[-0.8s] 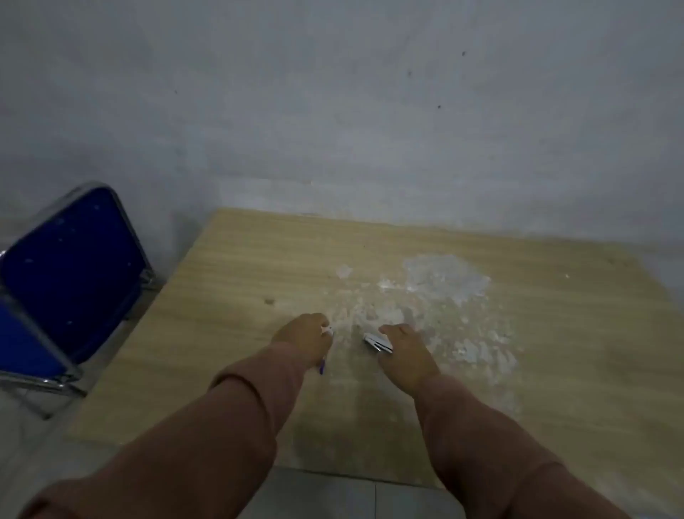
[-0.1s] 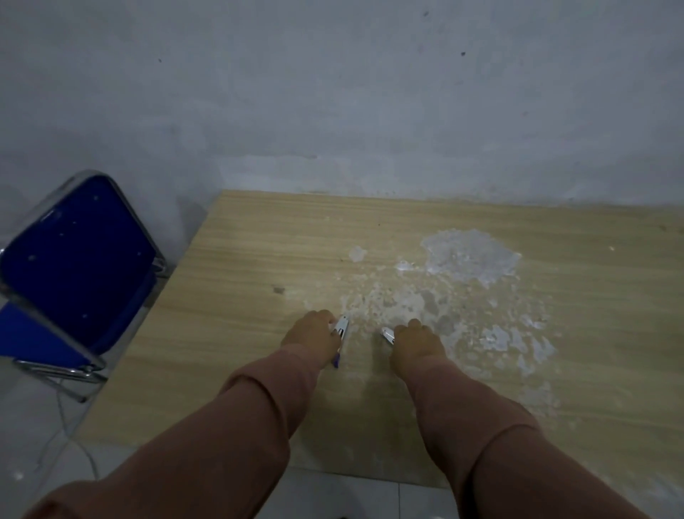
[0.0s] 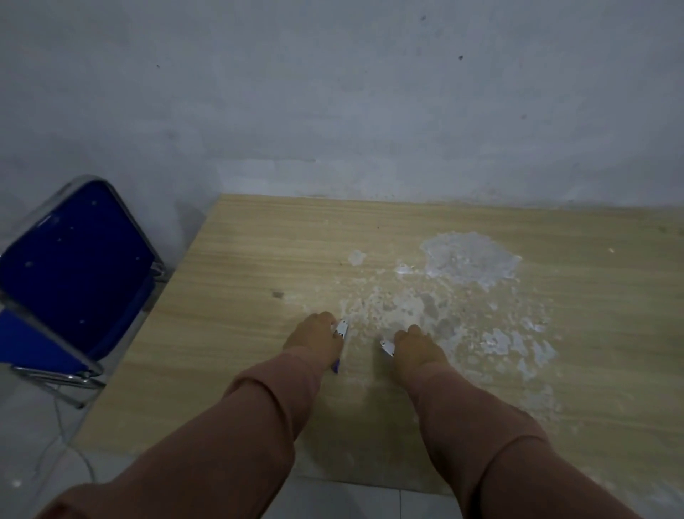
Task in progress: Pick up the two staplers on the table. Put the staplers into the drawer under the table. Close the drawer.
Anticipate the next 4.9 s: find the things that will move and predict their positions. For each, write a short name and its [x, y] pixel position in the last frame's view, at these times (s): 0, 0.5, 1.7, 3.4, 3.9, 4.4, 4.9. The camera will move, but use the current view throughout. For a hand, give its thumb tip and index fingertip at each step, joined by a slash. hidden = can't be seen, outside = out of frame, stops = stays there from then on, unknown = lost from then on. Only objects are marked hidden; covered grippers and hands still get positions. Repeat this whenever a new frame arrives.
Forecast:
purple and silver stapler: [340, 342] [348, 333] outside outside outside hidden hidden
green and silver stapler: [389, 348] [405, 355] outside outside outside hidden hidden
left hand: [336, 331]/[331, 322] [354, 341]/[337, 331] outside outside outside/[652, 428] stops
right hand: [392, 348]/[399, 341] [398, 363]/[403, 364] outside outside outside outside outside

